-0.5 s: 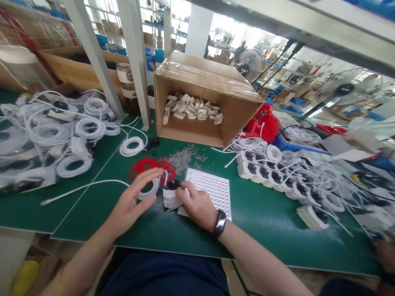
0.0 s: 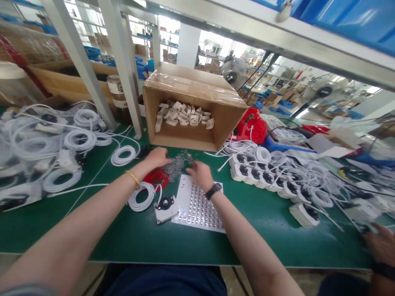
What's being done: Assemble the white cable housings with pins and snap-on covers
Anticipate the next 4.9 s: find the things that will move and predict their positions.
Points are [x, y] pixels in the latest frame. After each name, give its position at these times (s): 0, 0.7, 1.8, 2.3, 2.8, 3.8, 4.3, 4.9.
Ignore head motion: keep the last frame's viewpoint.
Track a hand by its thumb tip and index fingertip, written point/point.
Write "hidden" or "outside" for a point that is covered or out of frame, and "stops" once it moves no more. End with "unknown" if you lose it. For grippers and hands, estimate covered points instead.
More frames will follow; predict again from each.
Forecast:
black tweezers: [191, 162] [188, 160] [180, 195] [180, 200] [187, 202] [203, 207] [189, 215] [187, 224]
left hand: [172, 158]/[169, 156] [166, 154]/[166, 155] [148, 201]/[149, 203] [148, 204]/[154, 206] [153, 202]/[160, 202] [141, 220]/[141, 211] [156, 224]/[157, 225] [162, 224]/[153, 229]
right hand: [187, 171]/[189, 168] [186, 169]/[185, 170] [174, 195]/[171, 200] [176, 200]/[169, 201] [199, 165]/[199, 165] [186, 212]/[186, 210] [183, 214]/[180, 217] [183, 221]/[175, 217]

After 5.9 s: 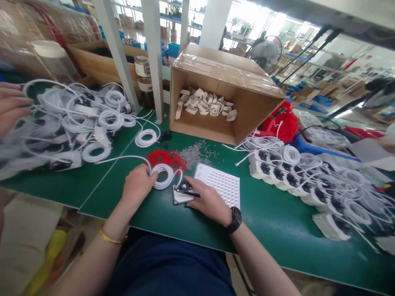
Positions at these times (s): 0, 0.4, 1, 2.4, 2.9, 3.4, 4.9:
white housing with cover and coiled cable: [183, 193] [181, 196] [278, 222] hidden hidden hidden [314, 223]
open white housing with green circuit board and coiled cable: hidden hidden hidden hidden [108, 139] [104, 134] [177, 200]
black tweezers: [188, 192] [188, 197] [275, 225] hidden hidden hidden hidden
left hand: [157, 171]/[150, 176] [136, 173]/[127, 174] [304, 165]/[292, 156] [124, 117]/[115, 117] outside unknown
right hand: [190, 205]/[185, 177] [188, 206]/[183, 186] [264, 229]/[276, 214] unknown

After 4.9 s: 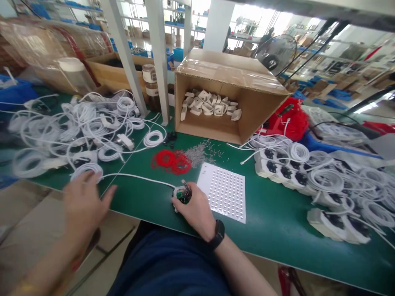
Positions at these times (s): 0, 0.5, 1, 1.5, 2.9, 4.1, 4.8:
black tweezers: hidden [192, 184] [193, 198] [191, 155] [205, 181] hidden [173, 149]
left hand: [135, 199]/[128, 180] [182, 204]/[183, 186] [187, 206]/[189, 184] [188, 208]/[191, 188] [189, 207]/[187, 189] [189, 207]/[189, 185] [188, 211]/[189, 186]
right hand: [177, 198]/[185, 185] [183, 193]/[189, 187] [194, 194]/[186, 190] [185, 158]/[183, 161] [197, 181]/[193, 185] [193, 199]/[184, 195] [177, 155]/[177, 155]

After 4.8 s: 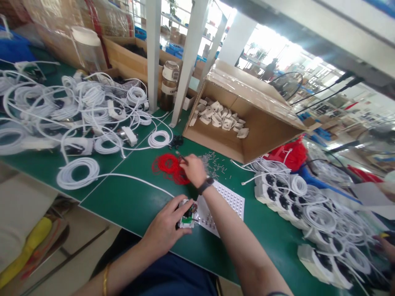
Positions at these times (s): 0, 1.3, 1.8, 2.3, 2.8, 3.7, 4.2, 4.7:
open white housing with green circuit board and coiled cable: [187, 214] [189, 214] [191, 204] [187, 209] stops
black tweezers: [181, 156] [225, 187] [226, 186] [198, 208] [206, 193] [198, 183] [190, 183] [186, 181]
thin red sealing ring: hidden [208, 197] [204, 198] [199, 199] [193, 200] [192, 202] stops
left hand: [186, 230]/[194, 202] [188, 225]/[189, 198] [191, 218]/[192, 193] [191, 217]/[193, 197] [190, 219]/[192, 196] [189, 222]/[183, 193] [188, 222]/[181, 194] [187, 220]/[179, 204]
right hand: [184, 164]/[184, 164] [217, 192]/[217, 191] [222, 188]/[222, 191] [192, 213]/[190, 215] [199, 200]/[200, 203] [194, 192]/[191, 191] [189, 191]/[190, 195] [189, 195]/[193, 194]

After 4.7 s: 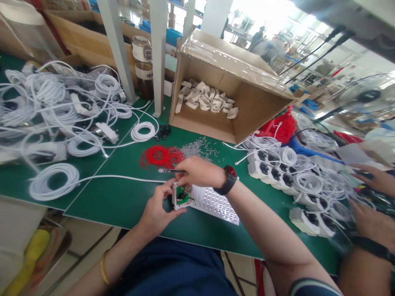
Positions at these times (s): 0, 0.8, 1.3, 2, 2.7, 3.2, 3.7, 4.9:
black tweezers: [174, 171] [173, 171] [174, 172] [172, 174] [184, 171] [196, 184] [198, 196] hidden
left hand: [181, 208]/[171, 194] [183, 209]/[173, 189] [183, 210]/[173, 187] [183, 209]/[173, 185] [183, 208]/[180, 184] [183, 208]/[179, 182] [176, 187]/[178, 183] [185, 205]/[178, 179]
right hand: [179, 184]/[183, 182] [178, 184]/[184, 180] [180, 180]/[184, 181] [179, 180]/[181, 180] [188, 181]/[187, 183] [192, 192]/[188, 195] [191, 196]/[183, 195] unknown

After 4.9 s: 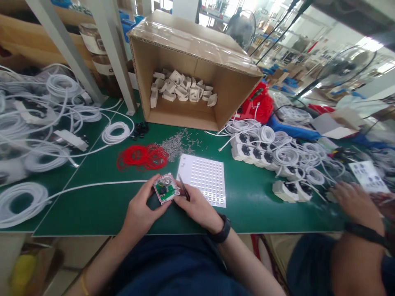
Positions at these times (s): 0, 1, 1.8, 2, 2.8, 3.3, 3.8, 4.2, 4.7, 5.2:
open white housing with green circuit board and coiled cable: [166, 188] [163, 190] [165, 202] [172, 211] [174, 211] [173, 209] [165, 199] [164, 193] stops
black tweezers: hidden [214, 184] [221, 173] [222, 171] [213, 190] [211, 191] [210, 189] [191, 188] [189, 185] [186, 187]
thin red sealing ring: [166, 188] [163, 190] [165, 202] hidden hidden hidden [165, 199] [164, 193] stops
left hand: [168, 200]/[158, 176] [167, 200]/[159, 177] [166, 212]/[169, 187] [169, 225]/[178, 201] [172, 221]/[180, 207] [173, 220]/[180, 203] [163, 209]/[163, 184] [168, 205]/[158, 180] stops

